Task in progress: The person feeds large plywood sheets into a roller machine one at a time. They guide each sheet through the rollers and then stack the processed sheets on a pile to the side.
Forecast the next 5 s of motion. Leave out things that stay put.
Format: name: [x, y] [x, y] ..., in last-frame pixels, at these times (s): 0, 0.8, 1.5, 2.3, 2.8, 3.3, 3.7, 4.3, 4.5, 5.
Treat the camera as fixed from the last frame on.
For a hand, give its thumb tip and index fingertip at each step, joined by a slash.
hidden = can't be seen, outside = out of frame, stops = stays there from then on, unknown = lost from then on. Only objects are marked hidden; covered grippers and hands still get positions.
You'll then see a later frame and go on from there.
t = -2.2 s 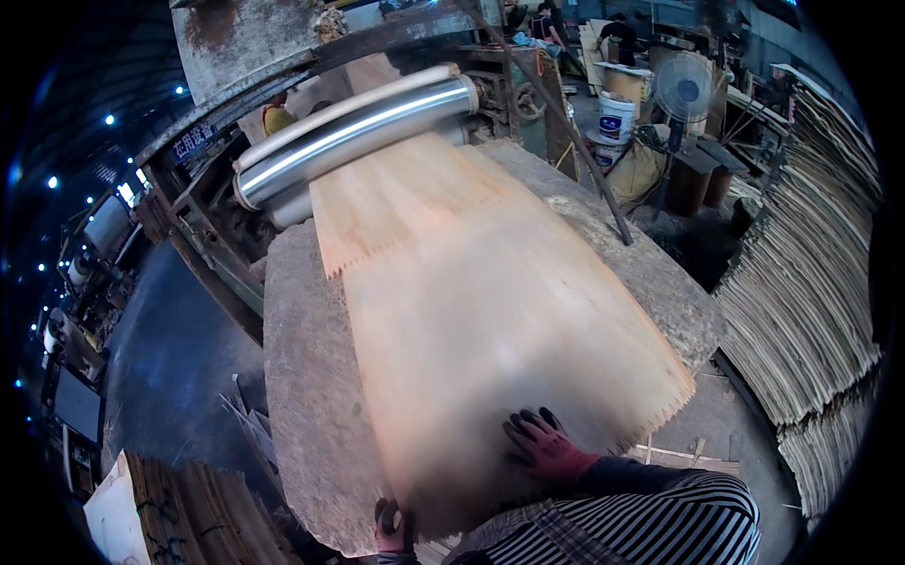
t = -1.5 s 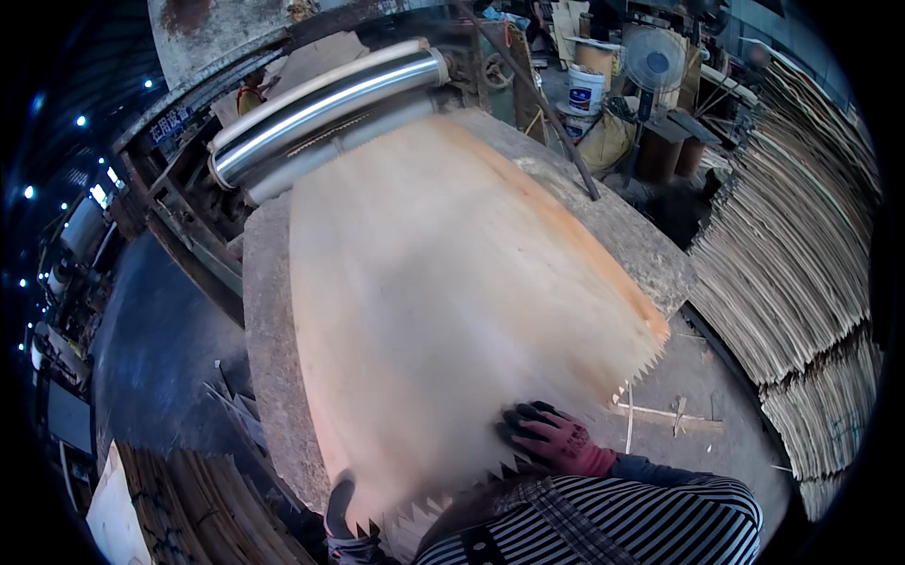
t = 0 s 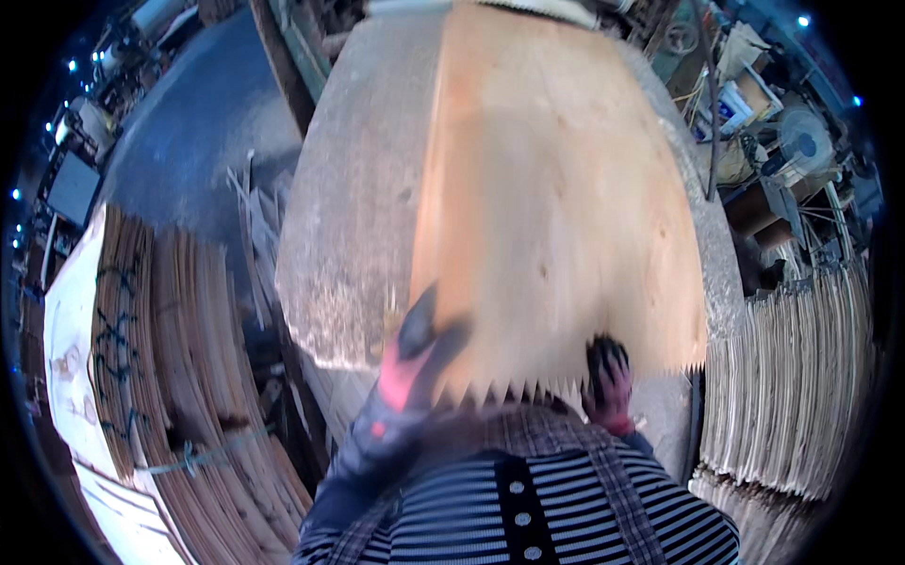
orange-tan wood veneer sheet: [554, 198] [553, 69] [542, 9] hidden hidden hidden hidden hidden hidden hidden
knotted wood veneer sheet: hidden [569, 255] [575, 192] [580, 171] [628, 233] hidden hidden hidden hidden hidden
left hand: [456, 333]/[444, 288] [426, 346]/[410, 311] [431, 320]/[427, 299] [404, 309]/[395, 296] [501, 347]/[506, 313] [592, 545]/[606, 534] outside outside outside outside
right hand: [577, 390]/[595, 358] [515, 181]/[518, 158] [552, 378]/[570, 337] [532, 374]/[535, 339] [540, 457]/[578, 435] outside outside outside outside unknown

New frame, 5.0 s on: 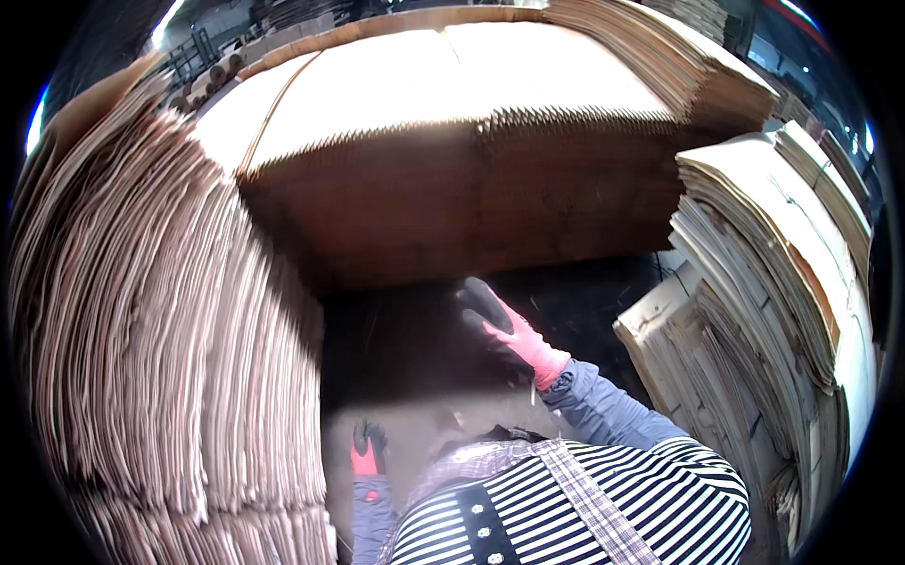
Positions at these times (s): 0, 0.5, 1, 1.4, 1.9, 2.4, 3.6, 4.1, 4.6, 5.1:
bunch of serrated veneer sheets: [371, 88] [371, 88] [369, 93] [356, 95] [343, 101] [341, 93] [350, 82] [379, 174] [369, 180] [374, 183]
left hand: [371, 426]/[363, 417] [351, 172]/[347, 168] [324, 141]/[327, 144] [315, 134]/[326, 132] [318, 148]/[330, 138] [307, 150]/[332, 146] [316, 138]/[327, 135] [317, 316]/[338, 306] [355, 384]/[354, 401] [398, 352]/[378, 329]
right hand: [475, 326]/[475, 283] [478, 140]/[477, 137] [461, 113]/[470, 122] [460, 126]/[438, 143] [421, 125]/[436, 98] [425, 103]/[425, 84] [435, 114]/[430, 118] [479, 288]/[458, 293] [531, 312]/[528, 312] [488, 340]/[490, 317]

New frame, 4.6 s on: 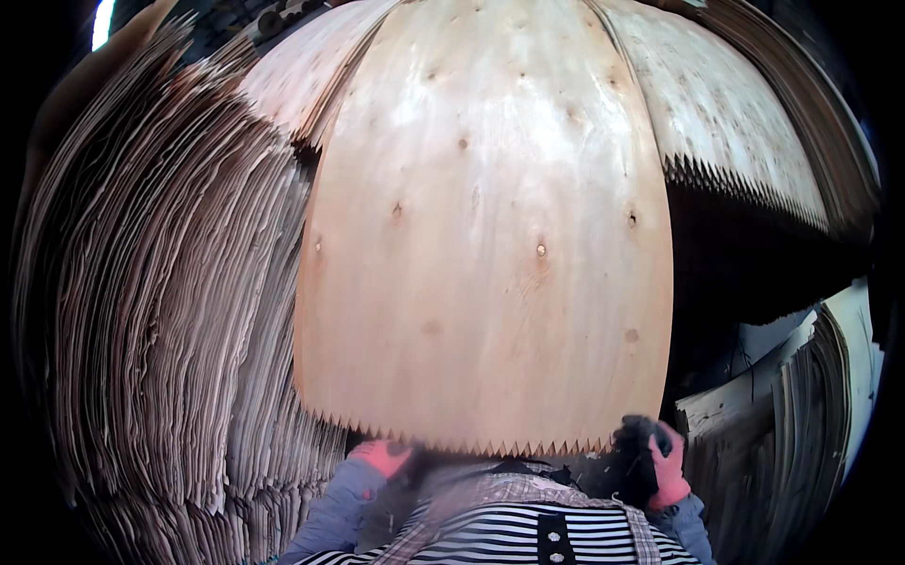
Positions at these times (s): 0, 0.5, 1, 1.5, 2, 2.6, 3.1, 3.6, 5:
bunch of serrated veneer sheets: [484, 205] [482, 184] [491, 149] [487, 133] [528, 149] hidden hidden hidden hidden
left hand: [414, 441]/[407, 449] [467, 399]/[451, 366] unknown
right hand: [632, 444]/[627, 430] [566, 402]/[576, 379] [657, 234]/[654, 244] [652, 230]/[639, 248] [709, 328]/[683, 329] outside unknown

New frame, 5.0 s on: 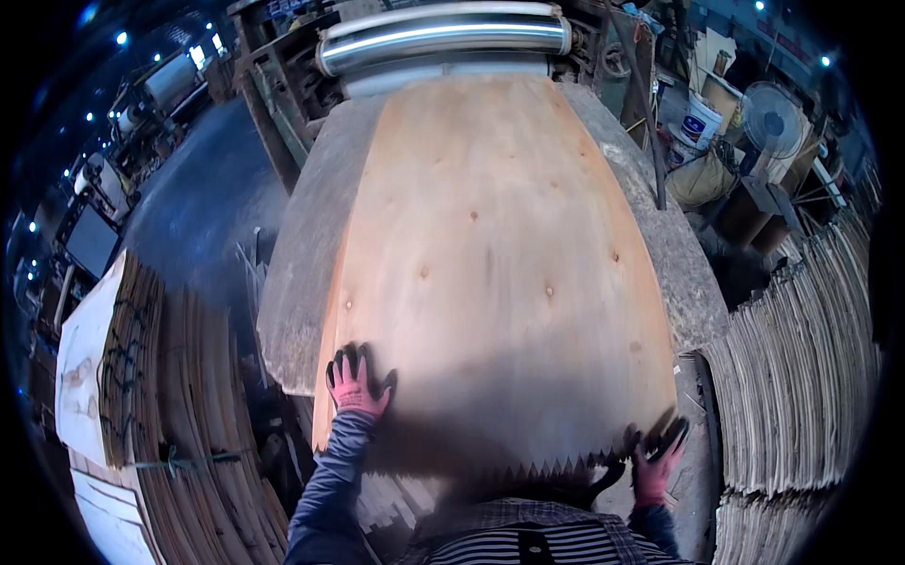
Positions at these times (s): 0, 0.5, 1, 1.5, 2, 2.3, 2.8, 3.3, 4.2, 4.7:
bunch of serrated veneer sheets: [495, 254] [488, 249] [473, 240] [466, 224] [469, 195] [469, 197] [469, 199] [480, 203] [481, 211] [491, 211]
left hand: [388, 391]/[360, 353] [356, 448]/[380, 432] [367, 434]/[377, 457] [369, 405]/[382, 425] [377, 379]/[392, 393] [381, 383]/[397, 394] [363, 375]/[335, 351] [366, 361]/[342, 342] [335, 347]/[324, 333] [345, 347]/[338, 346]
right hand: [639, 448]/[684, 423] [605, 439]/[590, 453] [610, 439]/[590, 454] [619, 408]/[598, 420] [615, 374]/[595, 379] [612, 371]/[590, 371] [582, 358]/[611, 325] [537, 350]/[565, 322] stops

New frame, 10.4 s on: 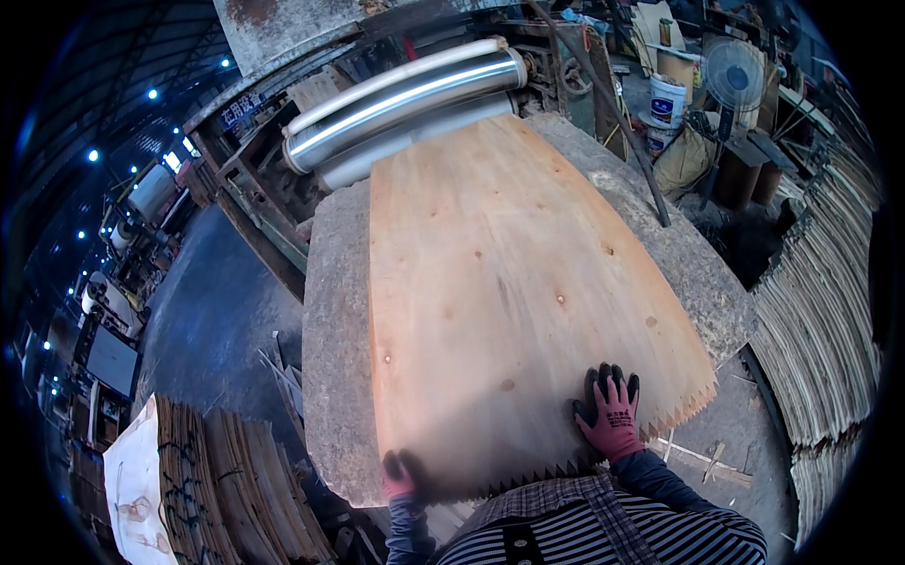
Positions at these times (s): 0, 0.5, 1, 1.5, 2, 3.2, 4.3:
bunch of serrated veneer sheets: [501, 292] [501, 291] [500, 291] [499, 291] [498, 291] [461, 316] [476, 314]
left hand: [405, 455]/[391, 459] [405, 454]/[392, 456] [405, 453]/[393, 456] [404, 455]/[393, 456] [405, 456]/[392, 457] [418, 449]/[397, 428] [460, 446]/[431, 419]

